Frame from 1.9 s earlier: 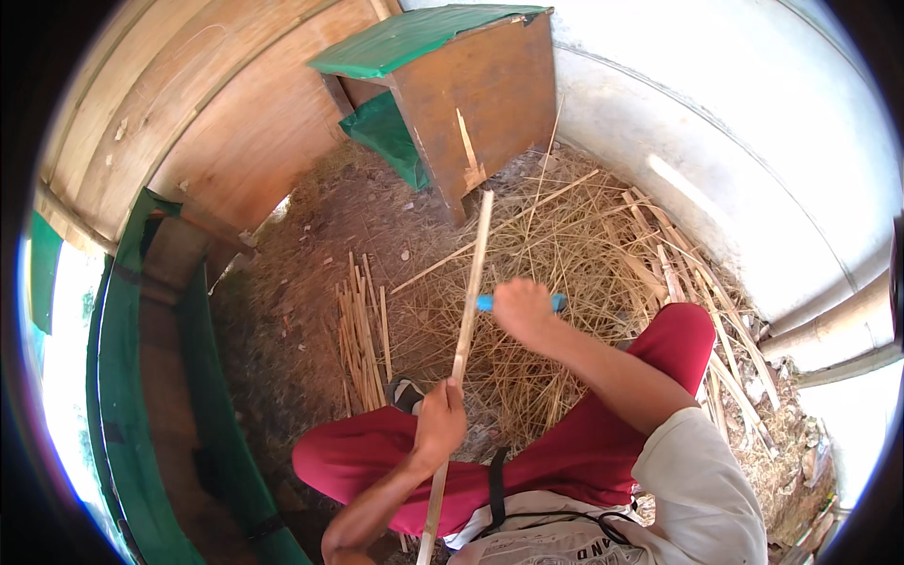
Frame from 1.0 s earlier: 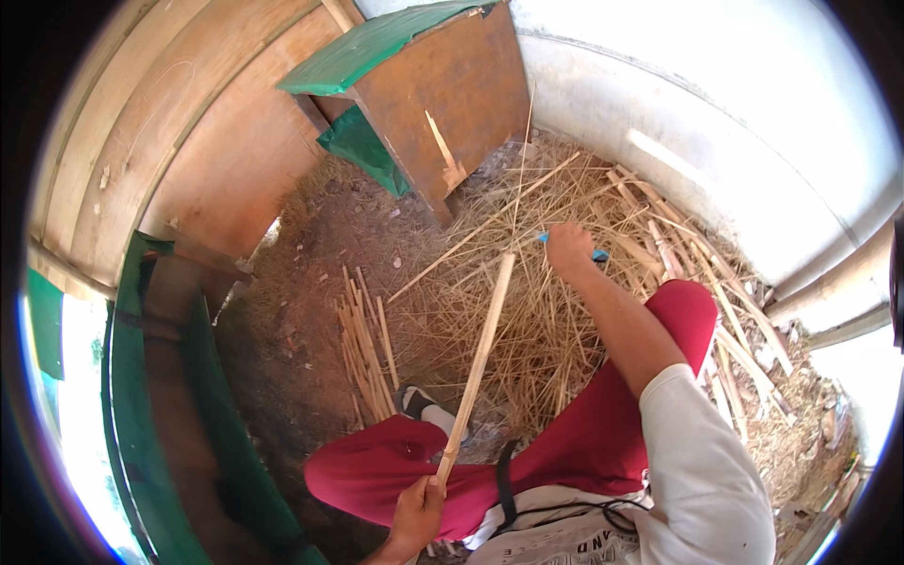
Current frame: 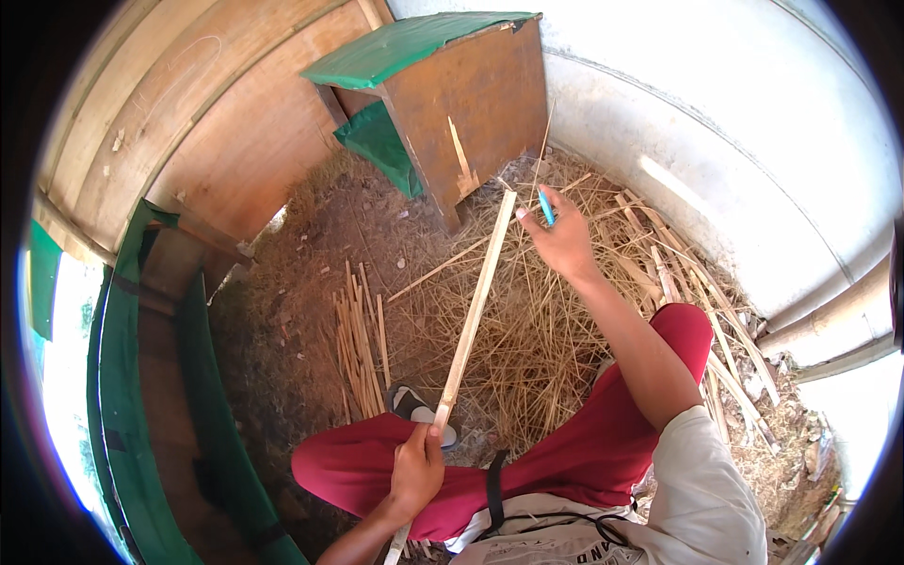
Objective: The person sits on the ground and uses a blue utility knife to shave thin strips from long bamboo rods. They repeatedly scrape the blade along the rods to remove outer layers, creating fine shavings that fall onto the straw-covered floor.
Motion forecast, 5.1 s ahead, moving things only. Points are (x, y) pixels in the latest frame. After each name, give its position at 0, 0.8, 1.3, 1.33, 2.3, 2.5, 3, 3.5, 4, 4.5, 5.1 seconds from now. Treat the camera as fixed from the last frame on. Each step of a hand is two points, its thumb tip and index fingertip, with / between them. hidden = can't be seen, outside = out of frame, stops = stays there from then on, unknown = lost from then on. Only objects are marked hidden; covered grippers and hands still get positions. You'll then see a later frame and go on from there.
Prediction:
blue utility knife: (547, 210) (525, 240) (507, 324) (508, 320) (570, 277) (536, 266) (507, 331) (504, 323) (535, 275) (577, 267) (514, 255)
long bamboo strip: (453, 381) (437, 381) (450, 370) (451, 371) (436, 409) (440, 387) (453, 368) (454, 371) (464, 387) (461, 417) (445, 383)
left hand: (434, 430)/(435, 441) (420, 419)/(429, 439) (446, 369)/(452, 391) (446, 369)/(452, 391) (421, 458)/(427, 477) (432, 425)/(437, 440) (451, 381)/(453, 387) (459, 377)/(455, 385) (458, 431)/(454, 438) (434, 479)/(433, 489) (434, 418)/(440, 440)
right hand: (516, 213)/(542, 189) (512, 249)/(517, 242) (497, 329)/(506, 332) (499, 325)/(507, 328) (556, 274)/(561, 275) (525, 270)/(533, 275) (492, 339)/(503, 337) (495, 325)/(501, 327) (527, 278)/(529, 278) (561, 275)/(563, 273) (514, 271)/(522, 274)

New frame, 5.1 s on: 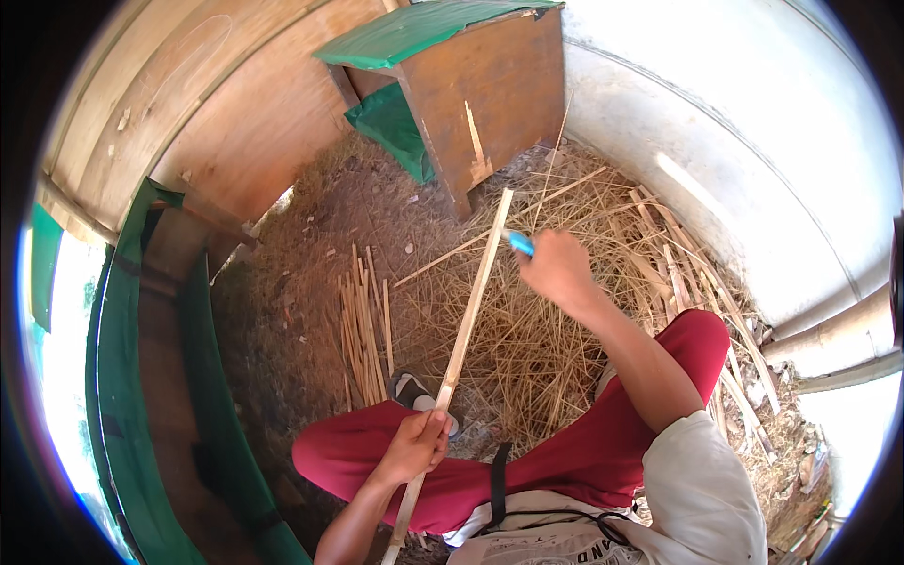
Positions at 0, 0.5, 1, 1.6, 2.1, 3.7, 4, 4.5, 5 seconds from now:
blue utility knife: (528, 247) (514, 331) (534, 291) (585, 277) (505, 285) (589, 276) (552, 305) (514, 257) (527, 276)
long bamboo strip: (452, 376) (461, 362) (470, 386) (430, 397) (443, 362) (475, 413) (436, 394) (440, 374) (421, 338)
left hand: (440, 412)/(445, 434) (461, 373)/(465, 395) (466, 403)/(468, 421) (415, 465)/(421, 485) (433, 382)/(457, 407) (446, 468)/(450, 478) (419, 426)/(441, 451) (422, 395)/(447, 422) (415, 324)/(420, 349)
right hand: (528, 264)/(535, 267) (503, 338)/(510, 336) (521, 298)/(526, 300) (575, 276)/(578, 275) (500, 294)/(515, 299) (577, 273)/(580, 274) (545, 316)/(557, 319) (499, 269)/(501, 261) (514, 295)/(512, 286)

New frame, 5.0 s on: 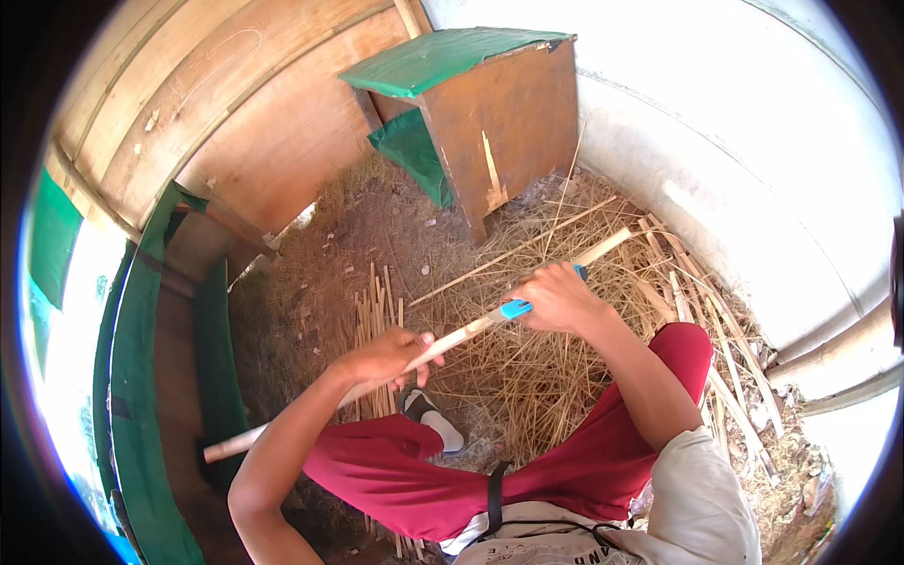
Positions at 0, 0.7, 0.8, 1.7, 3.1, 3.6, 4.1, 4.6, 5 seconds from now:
blue utility knife: (537, 297) (539, 269) (539, 270) (522, 269) (533, 276) (535, 280) (533, 351) (528, 381) (536, 363)
long bamboo strip: (435, 349) (417, 250) (415, 247) (472, 165) (495, 278) (508, 249) (480, 340) (488, 383) (492, 400)
left hand: (430, 335)/(433, 359) (351, 384)/(334, 378) (321, 415)/(308, 411) (423, 411)/(399, 387) (448, 458)/(406, 430) (472, 425)/(449, 436) (489, 444)/(470, 456) (490, 462)/(478, 465) (482, 481)/(475, 483)
right hand: (523, 313)/(522, 305) (516, 289)/(534, 280) (514, 290)/(533, 282) (485, 270)/(480, 279) (501, 260)/(490, 257) (501, 263)/(494, 259) (520, 352)/(530, 352) (520, 389)/(526, 389) (535, 358)/(540, 361)

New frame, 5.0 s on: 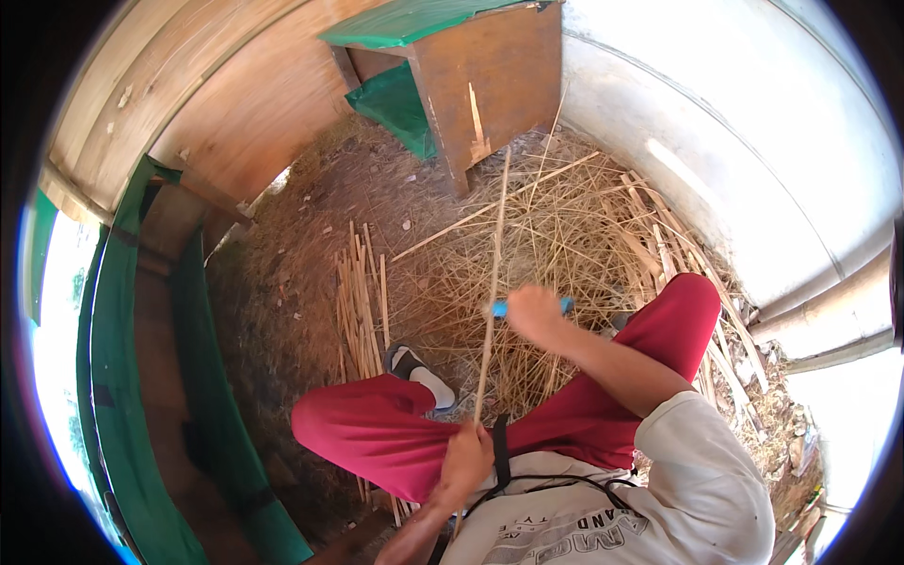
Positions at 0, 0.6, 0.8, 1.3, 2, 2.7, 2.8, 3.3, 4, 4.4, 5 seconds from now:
blue utility knife: (528, 308) (576, 233) (563, 239) (511, 313) (517, 322) (581, 255) (597, 242) (512, 324) (562, 270) (589, 259) (602, 235)
long bamboo strip: (487, 346) (495, 349) (476, 331) (466, 317) (479, 317) (501, 393) (503, 394) (472, 308) (501, 355) (505, 394) (447, 351)
left hand: (483, 432)/(475, 436) (451, 494)/(440, 497) (466, 464)/(449, 468) (489, 406)/(474, 418) (495, 431)/(485, 412) (459, 518)/(454, 506) (447, 519)/(438, 512) (476, 421)/(460, 422) (478, 471)/(470, 460) (456, 525)/(444, 520) (410, 508)/(396, 507)
right hand: (527, 303)/(532, 306) (565, 233)/(571, 232) (551, 245)/(560, 244) (506, 320)/(519, 320) (509, 329)/(514, 327) (571, 252)/(574, 255) (584, 242)/(588, 243) (509, 326)/(520, 329) (545, 276)/(551, 280) (578, 256)/(581, 258) (596, 237)/(603, 240)

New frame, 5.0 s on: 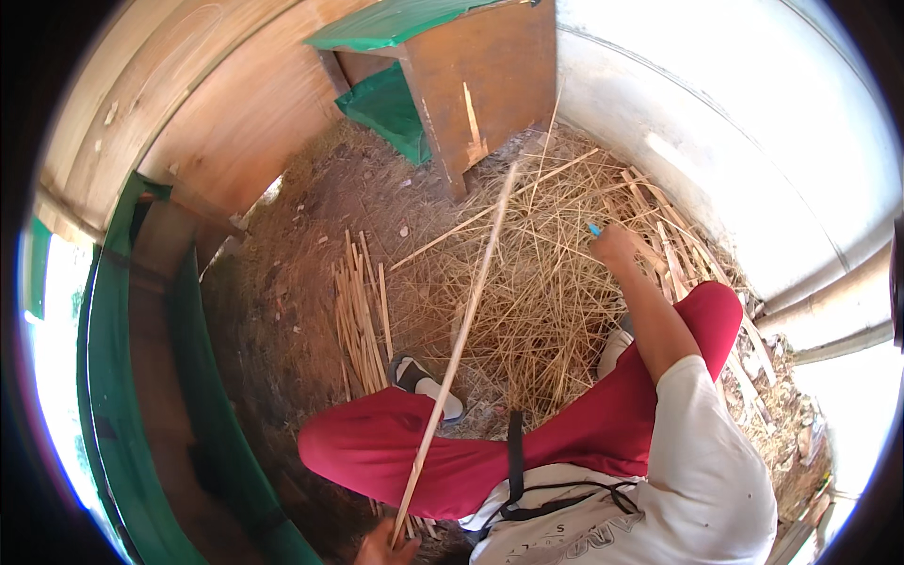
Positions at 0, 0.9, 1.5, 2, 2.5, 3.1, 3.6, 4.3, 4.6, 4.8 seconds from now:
blue utility knife: (605, 237) (532, 334) (552, 260) (531, 288) (527, 270) (524, 301) (525, 306) (526, 326) stops
long bamboo strip: (453, 367) (490, 363) (494, 374) (501, 321) (497, 303) (496, 319) (492, 332) (485, 356) (484, 359) (483, 349)
left hand: (426, 529)/(411, 529) (493, 461)/(483, 453) (467, 514)/(451, 513) (498, 430)/(481, 434) (495, 385)/(488, 400) (497, 393)/(478, 394) (528, 407)/(492, 417) (502, 410)/(492, 406) (503, 406)/(492, 404) (498, 403)/(488, 402)
right hand: (598, 240)/(606, 242) (520, 345)/(525, 342) (544, 269)/(554, 272) (499, 284)/(497, 283) (501, 282)/(504, 284) (497, 299)/(495, 306) (513, 324)/(523, 330) stops

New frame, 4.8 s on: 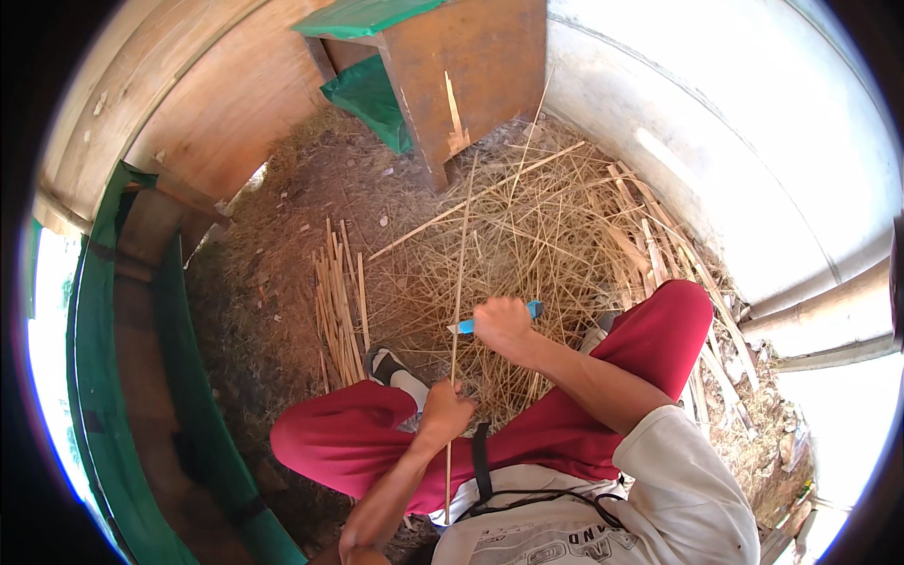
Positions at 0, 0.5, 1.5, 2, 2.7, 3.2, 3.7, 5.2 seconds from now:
blue utility knife: (496, 319) (541, 281) (502, 289) (536, 244) (515, 260) (582, 247) (589, 234) (456, 335)
long bamboo strip: (455, 343) (476, 319) (459, 299) (468, 312) (451, 335) (467, 382) (384, 375) (405, 315)
left hand: (468, 399)/(458, 398) (465, 428)/(449, 431) (460, 375)/(448, 376) (452, 398)/(437, 401) (441, 428)/(424, 426) (399, 535)/(375, 535) (347, 529)/(327, 532) (429, 439)/(393, 435)
right hand: (485, 323)/(490, 324) (530, 285)/(536, 281) (494, 291)/(498, 293) (525, 251)/(528, 250) (512, 253)/(516, 258) (569, 241)/(571, 242) (583, 237)/(590, 237) (416, 342)/(429, 349)

